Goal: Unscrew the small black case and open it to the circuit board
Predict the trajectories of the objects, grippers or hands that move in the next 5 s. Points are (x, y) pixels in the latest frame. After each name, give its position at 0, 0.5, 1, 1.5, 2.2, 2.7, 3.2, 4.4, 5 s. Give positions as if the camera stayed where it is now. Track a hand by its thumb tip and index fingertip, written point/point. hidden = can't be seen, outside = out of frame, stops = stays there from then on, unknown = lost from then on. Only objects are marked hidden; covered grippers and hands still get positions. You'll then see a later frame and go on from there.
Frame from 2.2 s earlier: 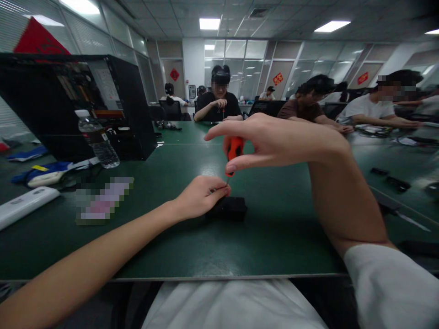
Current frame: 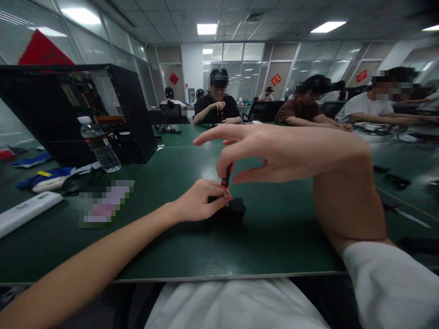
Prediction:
orange and black screwdriver: (226, 178) (230, 182) (232, 185) (253, 192) (271, 185) (268, 187) (269, 186) (270, 185) (266, 189)
left hand: (230, 200)/(227, 210) (230, 198)/(228, 208) (231, 201)/(233, 204) (243, 213)/(242, 201) (243, 211)/(241, 199) (244, 212)/(242, 200) (244, 212)/(242, 199) (245, 212)/(242, 199) (246, 216)/(242, 203)

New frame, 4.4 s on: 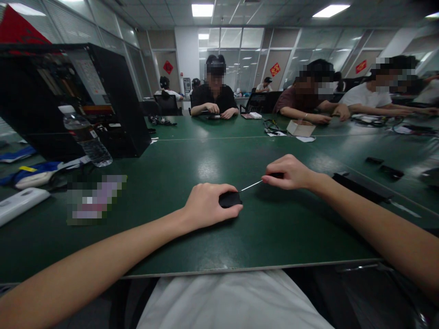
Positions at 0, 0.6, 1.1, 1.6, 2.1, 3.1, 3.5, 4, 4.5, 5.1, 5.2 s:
orange and black screwdriver: (266, 178) (262, 182) (263, 191) (255, 194) (253, 187) hidden hidden hidden hidden hidden hidden
small black case with green circuit board: (228, 200) (228, 201) (232, 211) (232, 212) (228, 205) (225, 204) (226, 205) (226, 204) (223, 206) stops
flat black case lid: (228, 197) (229, 198) (232, 208) (232, 210) (229, 199) (225, 196) (226, 197) (227, 196) (223, 192) (224, 186) (224, 185)
left hand: (240, 206)/(238, 193) (241, 210)/(237, 197) (244, 225)/(244, 206) (244, 228)/(245, 206) (232, 209)/(230, 195) (211, 206)/(214, 192) (213, 205)/(215, 192) (214, 204)/(215, 192) (215, 201)/(215, 193) (215, 187)/(215, 188) (214, 187)/(215, 188)
right hand: (262, 179)/(271, 182) (257, 183)/(271, 187) (256, 190)/(273, 191) (247, 197)/(260, 200) (248, 192)/(254, 190) (245, 196)/(233, 190) (244, 197)/(231, 191) (248, 196)/(237, 191) (247, 212)/(231, 190) (240, 191)/(242, 196) (240, 191)/(244, 196)

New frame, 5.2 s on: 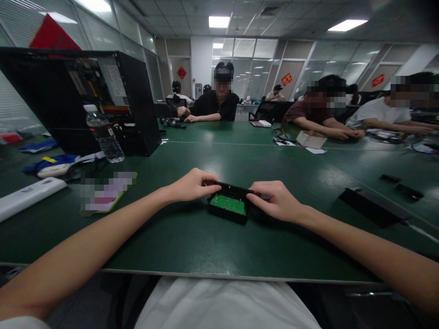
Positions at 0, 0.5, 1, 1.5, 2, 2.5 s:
small black case with green circuit board: (228, 208) (229, 208) (229, 208) (229, 207) (230, 212) (327, 165)
flat black case lid: (231, 190) (231, 189) (232, 189) (233, 188) (222, 165) (221, 175)
left hand: (222, 190)/(222, 191) (221, 191)/(223, 191) (223, 191)/(226, 190) (223, 186)/(224, 189) (214, 166)/(211, 171) (211, 178)/(214, 170)
right hand: (248, 197)/(250, 202) (249, 198)/(250, 201) (250, 195)/(250, 201) (250, 203)/(253, 205) (232, 222)/(225, 203) (314, 163)/(334, 162)

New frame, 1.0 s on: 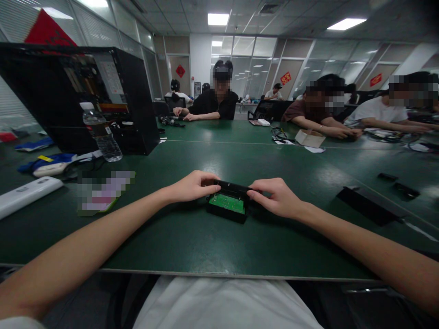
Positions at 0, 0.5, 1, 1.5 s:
small black case with green circuit board: (228, 207) (228, 206) (228, 210) (325, 164)
flat black case lid: (230, 187) (232, 187) (221, 163) (220, 174)
left hand: (221, 189)/(225, 189) (221, 185)/(223, 188) (213, 165)/(209, 169) (209, 176)/(213, 169)
right hand: (248, 194)/(249, 200) (249, 202)/(252, 204) (230, 221)/(224, 201) (313, 162)/(332, 161)

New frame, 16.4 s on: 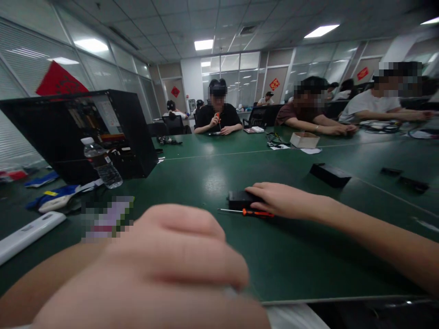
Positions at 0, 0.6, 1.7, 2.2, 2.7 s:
orange and black screwdriver: (248, 213) (260, 213) (234, 178) (231, 178) (232, 182)
small closed black case: (245, 200) (219, 213) (224, 215) stops
right hand: (254, 206)/(247, 195) (269, 216)/(273, 214) (228, 178)/(233, 171) (223, 178)/(229, 172) (222, 184)/(231, 182)

